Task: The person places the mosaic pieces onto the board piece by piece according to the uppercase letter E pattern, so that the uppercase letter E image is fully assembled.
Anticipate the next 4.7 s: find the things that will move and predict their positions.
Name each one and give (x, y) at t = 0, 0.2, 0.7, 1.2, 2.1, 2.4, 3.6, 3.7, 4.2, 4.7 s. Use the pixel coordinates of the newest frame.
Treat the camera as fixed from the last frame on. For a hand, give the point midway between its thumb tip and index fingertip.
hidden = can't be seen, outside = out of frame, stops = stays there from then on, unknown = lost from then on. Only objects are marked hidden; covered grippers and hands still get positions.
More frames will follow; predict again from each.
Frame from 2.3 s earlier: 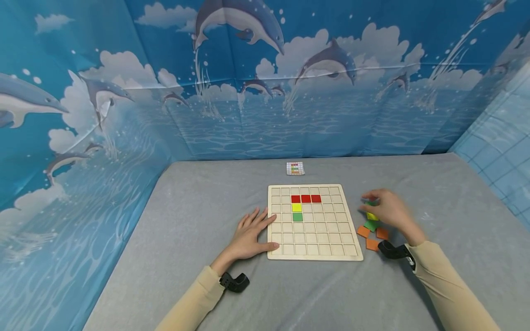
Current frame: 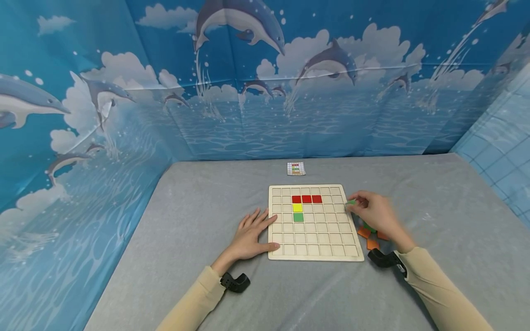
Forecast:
green square tile: (351, 203) (340, 205) (318, 209) (309, 214) stops
right hand: (356, 204) (348, 207) (328, 211) (319, 212) (319, 212) (321, 212) (359, 213) (364, 214) (373, 217) (377, 221)

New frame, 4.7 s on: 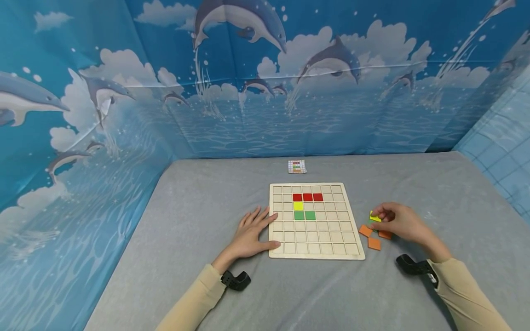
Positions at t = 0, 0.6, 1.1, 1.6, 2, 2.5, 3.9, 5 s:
green square tile: (373, 225) (373, 224) (369, 222) (366, 220) (363, 215) (362, 214) (321, 215) (320, 217)
right hand: (379, 222) (378, 225) (377, 224) (373, 223) (370, 217) (370, 215) (333, 214) (332, 214)

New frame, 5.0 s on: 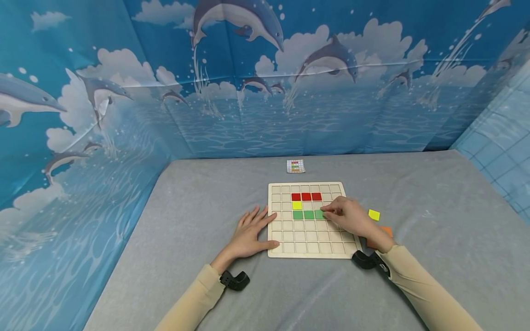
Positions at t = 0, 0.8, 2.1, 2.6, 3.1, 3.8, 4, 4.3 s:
yellow square tile: (374, 215) hidden (373, 214) (346, 212) (308, 225) (298, 226) stops
right hand: (331, 212) (351, 210) (377, 216) (352, 216) (318, 225) (308, 224) stops

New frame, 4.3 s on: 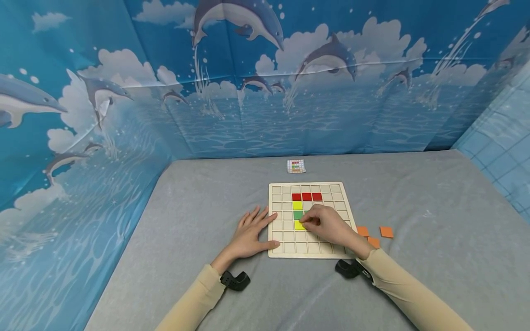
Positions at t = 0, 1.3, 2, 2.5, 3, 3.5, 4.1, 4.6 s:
orange square tile: (363, 231) (363, 231) (365, 222) (363, 216) (342, 215) (307, 232) (300, 235) (300, 235)
right hand: (310, 224) (366, 228) (371, 224) (368, 218) (350, 218) (318, 232) (310, 235) (311, 235)

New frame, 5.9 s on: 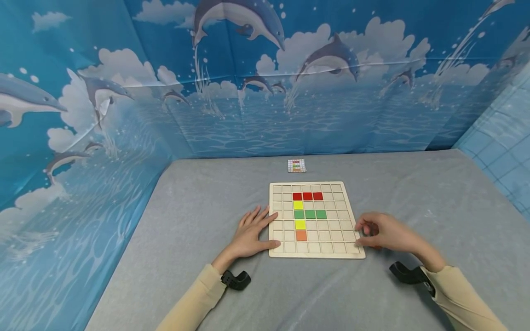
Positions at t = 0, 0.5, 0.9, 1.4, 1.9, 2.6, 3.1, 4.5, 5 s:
orange square tile: hidden (374, 241) (375, 240) (372, 236) (358, 221) (317, 235) stops
right hand: (364, 238) (376, 243) (380, 243) (377, 239) (362, 225) (325, 235) (321, 234) (383, 220) (389, 232)

